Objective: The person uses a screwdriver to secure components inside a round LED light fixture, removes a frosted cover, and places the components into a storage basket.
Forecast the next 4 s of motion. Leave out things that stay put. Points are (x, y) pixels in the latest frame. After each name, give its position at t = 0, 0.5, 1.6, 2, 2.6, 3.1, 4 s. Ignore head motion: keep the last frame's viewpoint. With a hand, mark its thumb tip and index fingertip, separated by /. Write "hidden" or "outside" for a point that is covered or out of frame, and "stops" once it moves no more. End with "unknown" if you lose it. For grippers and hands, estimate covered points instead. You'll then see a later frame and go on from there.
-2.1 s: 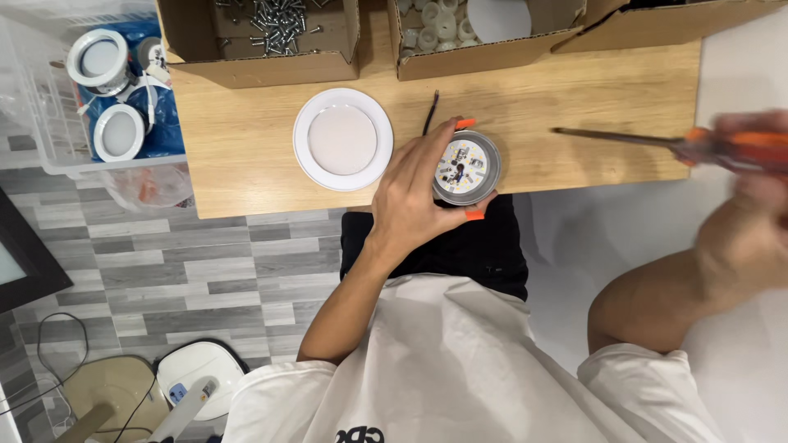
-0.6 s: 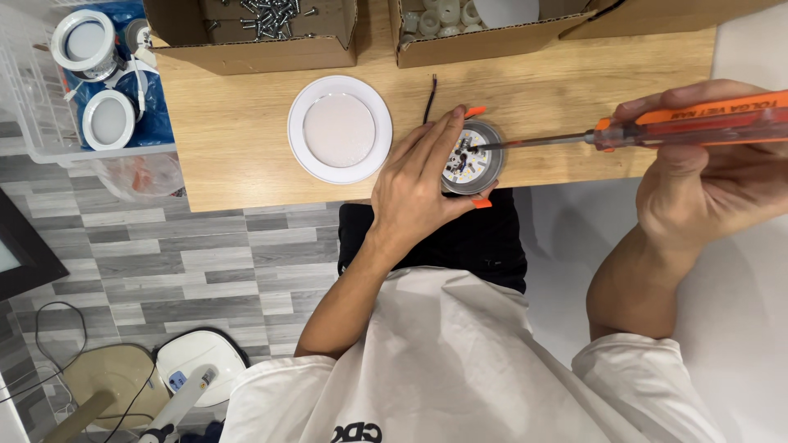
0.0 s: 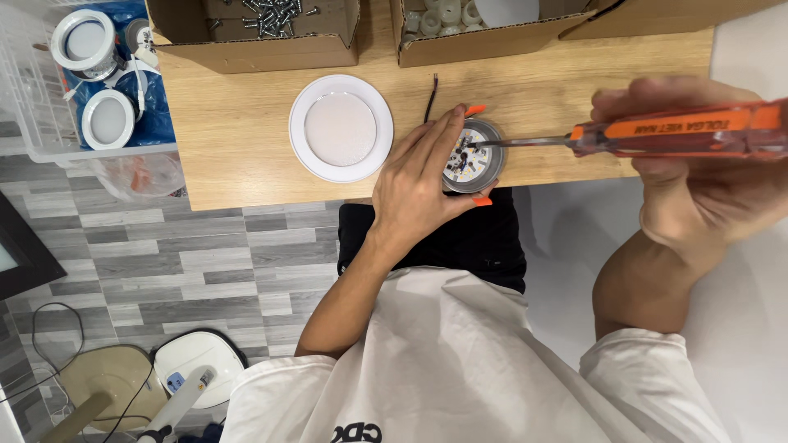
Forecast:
orange-handled screwdriver: (609, 137) (592, 145) (619, 148) (615, 144) (624, 109) (601, 180) (617, 163)
right hand: (648, 146)/(648, 103) (615, 150)/(612, 138) (665, 172)/(654, 140) (668, 161)/(662, 130) (696, 105)/(677, 78) (684, 194)/(616, 156) (698, 190)/(683, 157)

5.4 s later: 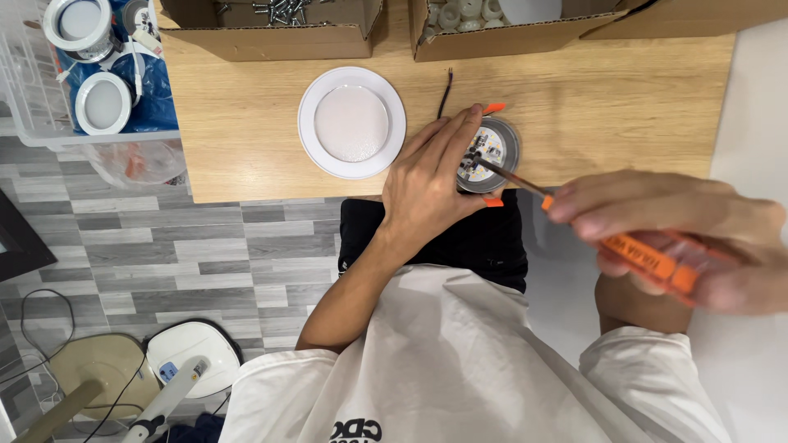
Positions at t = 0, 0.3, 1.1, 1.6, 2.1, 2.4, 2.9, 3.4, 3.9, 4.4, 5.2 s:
orange-handled screwdriver: (591, 225) (550, 252) (628, 142) (636, 94) (622, 123) (615, 144) (671, 171) (662, 154) (661, 125) (715, 163) (572, 283)
round metal LED housing with orange clips: (485, 154) (485, 153) (485, 153) (484, 155) (484, 155) (484, 152) (483, 151) (484, 153) (485, 153) (482, 153) (481, 271)
left hand: (520, 204)/(478, 120) (519, 194)/(479, 117) (514, 200)/(477, 118) (519, 202)/(477, 118) (514, 194)/(477, 121) (520, 192)/(477, 118) (521, 196)/(477, 118) (519, 199)/(477, 117) (520, 200)/(478, 117) (507, 189)/(481, 121) (474, 319)/(462, 266)
right hand: (685, 296)/(585, 240) (618, 369)/(557, 293) (723, 152)/(695, 107) (739, 80)/(714, 40) (697, 129)/(686, 91) (639, 137)/(658, 127) outside/(777, 120) (747, 179)/(731, 136) (746, 134)/outside outside (510, 268)/(524, 239)

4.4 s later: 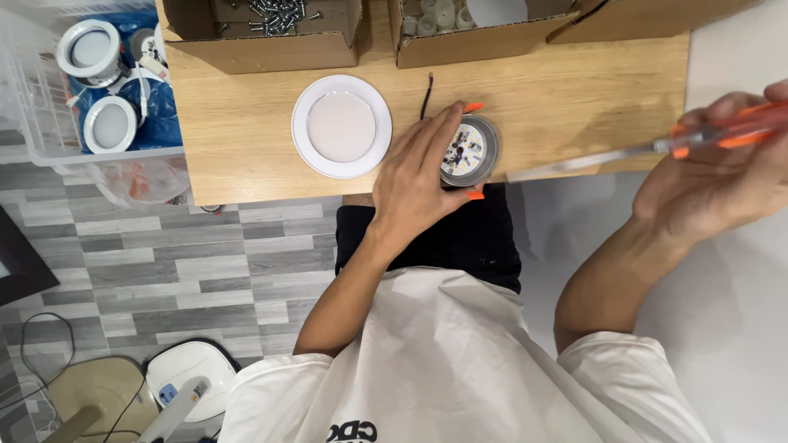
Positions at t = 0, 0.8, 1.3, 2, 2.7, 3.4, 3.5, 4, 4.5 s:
orange-handled screwdriver: (671, 144) (552, 263) (555, 244) (541, 234) (598, 292) (536, 241) (498, 253) (486, 248) (489, 241)
round metal LED housing with orange clips: (464, 150) (465, 253) (458, 245) (454, 227) (426, 193) (406, 148) (406, 146) (412, 153) (420, 158)
left hand: (490, 184)/(460, 119) (460, 298)/(444, 244) (436, 273)/(413, 219) (435, 252)/(413, 193) (411, 218)/(381, 178) (401, 184)/(350, 154) (403, 182)/(348, 154) (408, 190)/(353, 161) (417, 192)/(366, 168)
right hand: outside (494, 254)/(504, 223) (492, 254)/(515, 212) (481, 257)/(511, 224) (662, 301)/(584, 244) (539, 280)/(551, 234) (507, 283)/(505, 250) (497, 276)/(491, 249) (500, 271)/(493, 251)

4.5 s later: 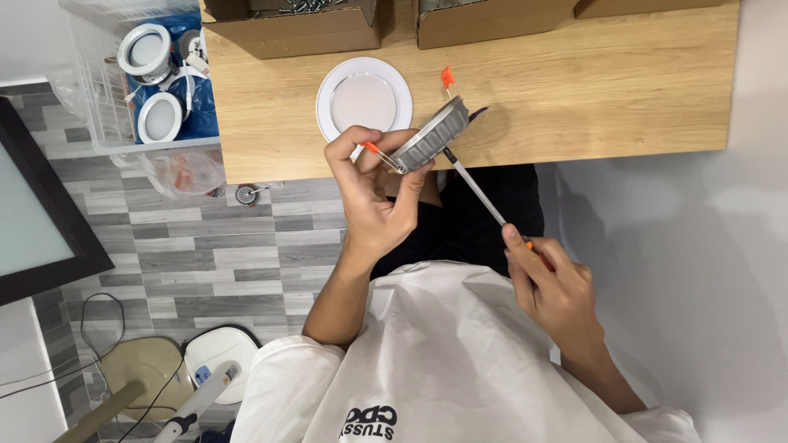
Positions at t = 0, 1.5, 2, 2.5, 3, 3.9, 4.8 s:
orange-handled screwdriver: (505, 226) (502, 238) (501, 241) (495, 243) (594, 204) (559, 200) (531, 183)
round metal LED housing with orange clips: (431, 135) (439, 135) (446, 141) (424, 138) (449, 215) (444, 227) (397, 245)
left hand: (428, 170)/(378, 145) (438, 180)/(384, 149) (442, 181)/(399, 163) (422, 175)/(368, 148) (436, 237)/(419, 169) (428, 251)/(402, 204) (376, 269)/(372, 284)
right hand: (516, 257)/(508, 235) (514, 270)/(508, 243) (511, 277)/(506, 247) (510, 277)/(511, 234) (512, 254)/(557, 198) (478, 250)/(512, 206) (499, 229)/(504, 188)

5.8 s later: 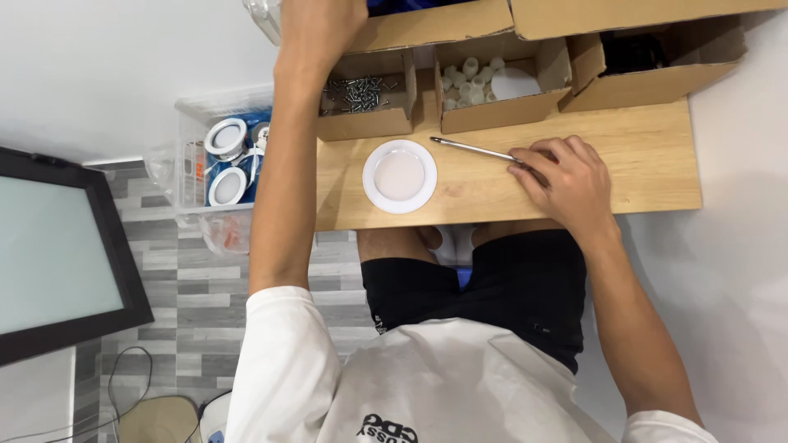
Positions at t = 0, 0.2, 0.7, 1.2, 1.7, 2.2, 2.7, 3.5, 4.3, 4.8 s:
white plastic trim ring: (399, 176) (399, 176) (399, 176) (405, 188) (464, 198) (481, 183) (500, 193) (548, 167) (611, 13) outside
frosted round diffuser disc: (399, 176) (399, 176) (399, 176) (403, 190) (462, 204) (473, 194) (499, 169) (512, 86) stops
right hand: (512, 167)/(517, 160) (512, 165)/(516, 157) (516, 161)/(519, 154) (528, 164)/(537, 152) (491, 211)/(475, 202) (506, 196)/(491, 179) (534, 198)/(510, 188) (586, 183)/(562, 163) (670, 25)/(671, 27) (650, 12)/outside

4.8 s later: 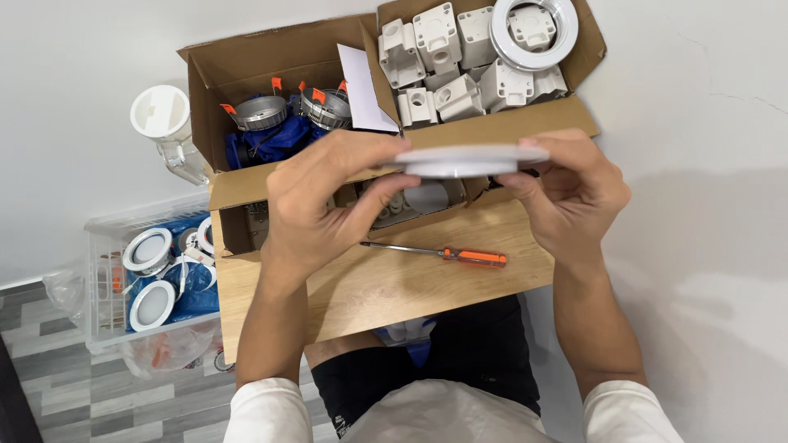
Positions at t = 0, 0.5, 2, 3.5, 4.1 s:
white plastic trim ring: (465, 160) (434, 143) hidden hidden hidden
white plastic trim ring: (148, 249) (148, 249) (148, 249) (159, 266) (178, 270)
left hand: (417, 180)/(403, 153) (389, 138)/(389, 126) (91, 222)/(93, 223) (135, 248)/(145, 252) (178, 242)/(160, 248)
right hand: (511, 176)/(531, 154) (496, 151)/(486, 154) (339, 337)/(328, 333) unknown

